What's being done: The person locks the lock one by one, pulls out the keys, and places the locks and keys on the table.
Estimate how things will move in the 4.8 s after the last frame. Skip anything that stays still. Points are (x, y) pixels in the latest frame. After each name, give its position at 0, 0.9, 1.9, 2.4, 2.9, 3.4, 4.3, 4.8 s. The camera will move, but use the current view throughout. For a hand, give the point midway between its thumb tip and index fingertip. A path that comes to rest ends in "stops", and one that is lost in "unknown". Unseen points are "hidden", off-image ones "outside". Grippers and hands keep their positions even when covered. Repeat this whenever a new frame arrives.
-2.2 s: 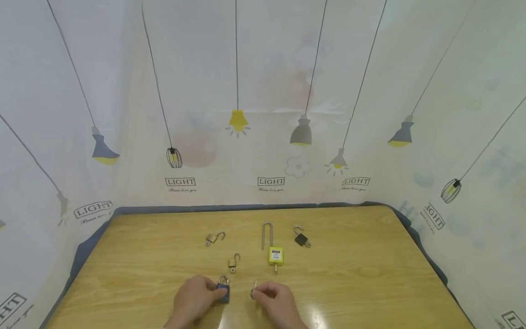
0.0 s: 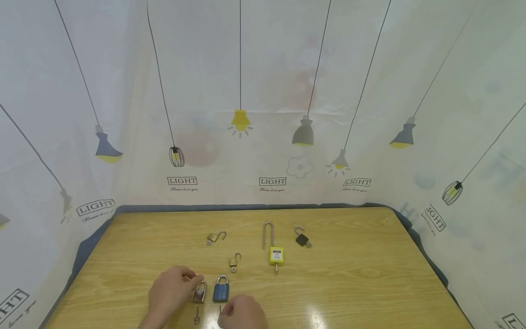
left hand: (204, 273) (204, 274) (206, 272) (209, 270) (213, 258) (212, 241) (217, 237) (216, 237)
right hand: (224, 312) (227, 312) (230, 302) (253, 288) (270, 283) (275, 279) stops

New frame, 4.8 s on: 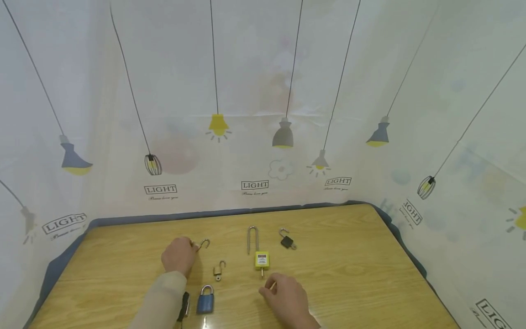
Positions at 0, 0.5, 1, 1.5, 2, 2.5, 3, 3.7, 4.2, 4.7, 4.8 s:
larger brass padlock: (197, 246) (198, 249) (198, 249) (196, 244) (203, 247) (218, 263) (230, 276) (237, 287) (238, 288) stops
left hand: (199, 244) (200, 243) (199, 246) (198, 240) (205, 242) (219, 258) (231, 269) (238, 275) (239, 279) stops
right hand: (263, 284) (263, 285) (262, 285) (264, 285) (264, 283) (259, 281) (256, 273) (251, 279) (251, 280) (248, 275) (248, 275)

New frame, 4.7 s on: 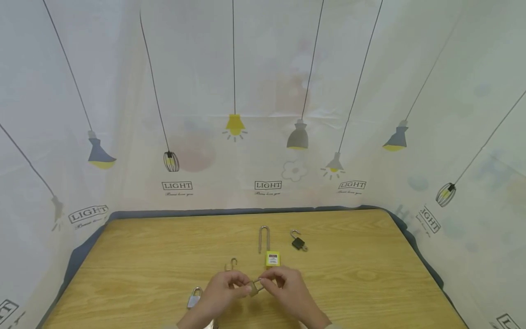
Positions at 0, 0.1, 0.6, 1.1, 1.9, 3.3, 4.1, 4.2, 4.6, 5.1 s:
right hand: (260, 273) (260, 273) (261, 270) (263, 271) (263, 272) (263, 278) (262, 270) (261, 269) (258, 266) (265, 255)

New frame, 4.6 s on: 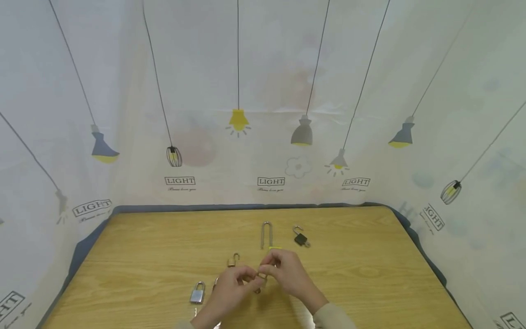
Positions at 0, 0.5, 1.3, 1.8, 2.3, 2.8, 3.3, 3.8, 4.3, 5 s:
larger brass padlock: (260, 279) (260, 277) (258, 275) (259, 275) (257, 274) (256, 273) (256, 275) (256, 275) (247, 265) (241, 274)
left hand: (263, 274) (263, 270) (260, 267) (261, 267) (259, 266) (257, 267) (257, 268) (257, 268) (249, 259) (245, 269)
right hand: (261, 262) (268, 252) (261, 279) (261, 279) (259, 276) (258, 277) (258, 278) (257, 281) (253, 289) (255, 291)

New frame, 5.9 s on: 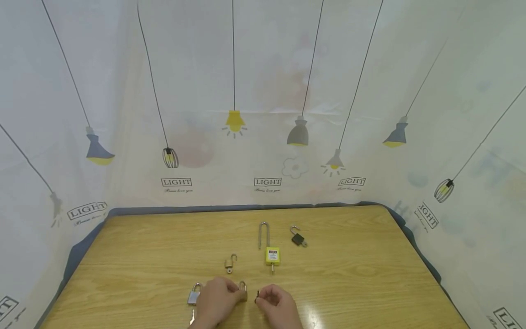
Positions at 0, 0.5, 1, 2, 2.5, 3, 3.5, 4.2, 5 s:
small silver key: (257, 296) (258, 297) (257, 300) (244, 309) (242, 311) stops
left hand: (246, 287) (243, 288) (242, 288) (223, 272) (223, 273) (224, 273) (223, 273) (227, 258) (231, 259)
right hand: (258, 292) (259, 293) (258, 296) (247, 306) (247, 305) (246, 308) (246, 308) (270, 284) (275, 283)

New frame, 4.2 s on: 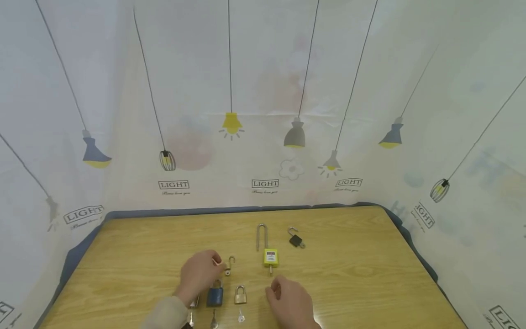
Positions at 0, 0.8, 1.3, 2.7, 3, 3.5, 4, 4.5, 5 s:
small brass padlock with key: (228, 266) (228, 265) (230, 266) (237, 258) (247, 263) (257, 276) (260, 278) stops
left hand: (225, 260) (229, 261) (228, 263) (240, 253) (249, 258) (258, 270) (261, 274) stops
right hand: (269, 285) (273, 284) (272, 285) (272, 283) (272, 275) (270, 257) (267, 259) (264, 263) (262, 264)

